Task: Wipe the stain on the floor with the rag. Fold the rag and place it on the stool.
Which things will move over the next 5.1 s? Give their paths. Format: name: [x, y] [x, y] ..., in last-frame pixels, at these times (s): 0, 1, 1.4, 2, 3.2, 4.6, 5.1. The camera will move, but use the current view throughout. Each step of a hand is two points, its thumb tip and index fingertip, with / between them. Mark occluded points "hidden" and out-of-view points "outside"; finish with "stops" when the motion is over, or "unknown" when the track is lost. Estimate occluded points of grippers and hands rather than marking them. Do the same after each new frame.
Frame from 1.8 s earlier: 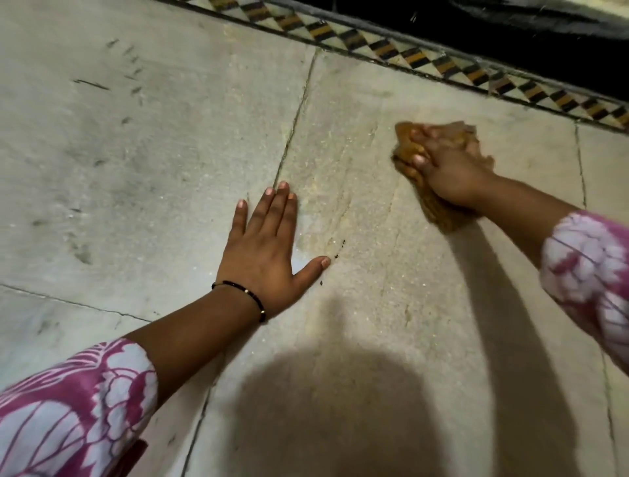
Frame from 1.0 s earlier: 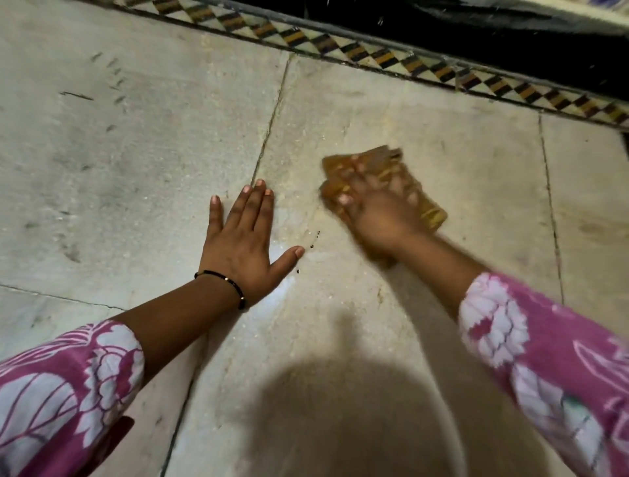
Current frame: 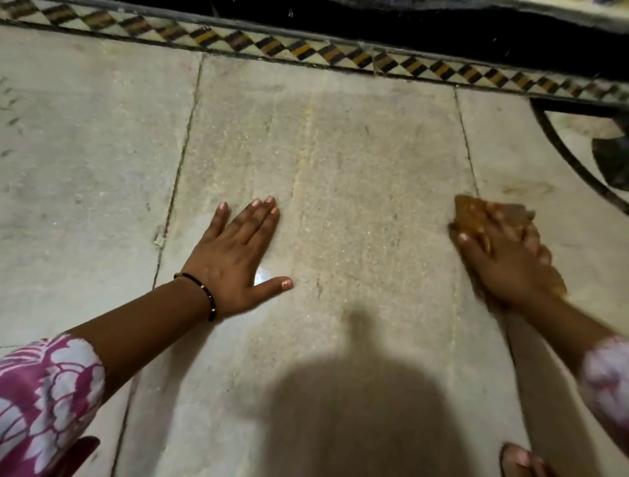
mustard-brown rag: [504, 248] [367, 193] outside hidden hidden hidden hidden
left hand: [293, 276]/[274, 208] [294, 276]/[275, 210] [338, 270]/[305, 206] unknown
right hand: [460, 230]/[474, 202] [352, 242]/[331, 205] outside/[588, 289] unknown

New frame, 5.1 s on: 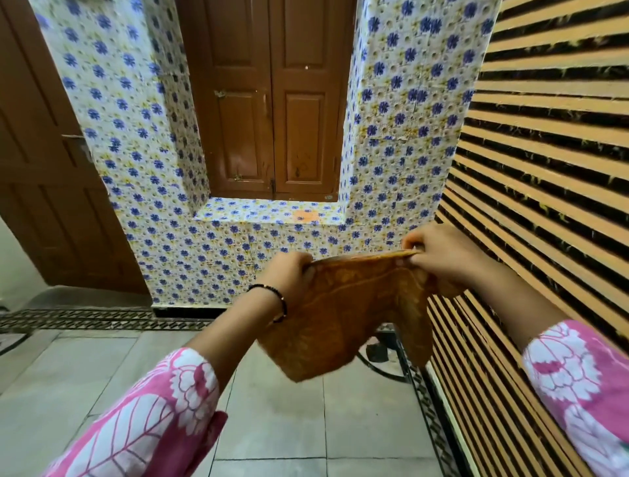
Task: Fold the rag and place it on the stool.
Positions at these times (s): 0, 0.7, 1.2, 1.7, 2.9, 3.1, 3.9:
mustard-brown rag: [349, 307] [368, 304] [315, 317] [291, 337] [286, 343] [291, 339] [263, 306]
left hand: [319, 262]/[312, 274] [270, 319]/[256, 328] [312, 276]/[309, 276] [292, 282]/[303, 272] [286, 261]/[296, 258] [281, 260]/[292, 255] [194, 226]/[208, 223]
right hand: [400, 258]/[404, 261] [435, 240]/[441, 248] [334, 280]/[333, 282] [319, 290]/[316, 266] [298, 241]/[296, 266] [294, 253]/[296, 262] [341, 299]/[334, 297]

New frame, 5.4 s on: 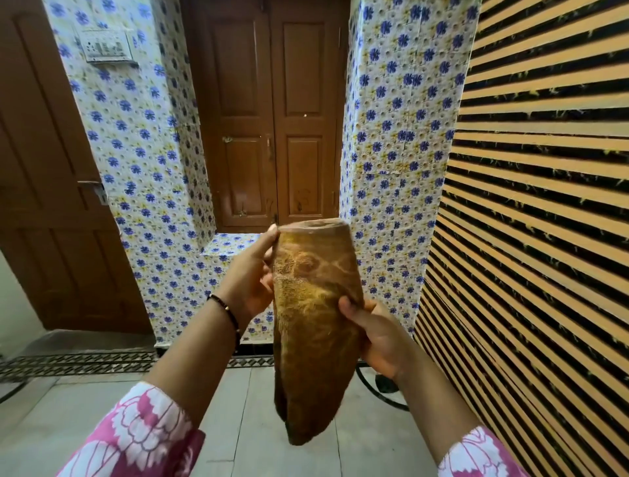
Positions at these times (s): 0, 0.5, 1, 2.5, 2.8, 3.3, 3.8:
mustard-brown rag: [314, 323] [321, 353] [327, 313] hidden hidden hidden hidden
left hand: [281, 229]/[298, 243] [301, 300]/[314, 322] [296, 319]/[304, 316] unknown
right hand: [334, 303]/[319, 304] [330, 321]/[328, 319] [352, 306]/[343, 308] unknown

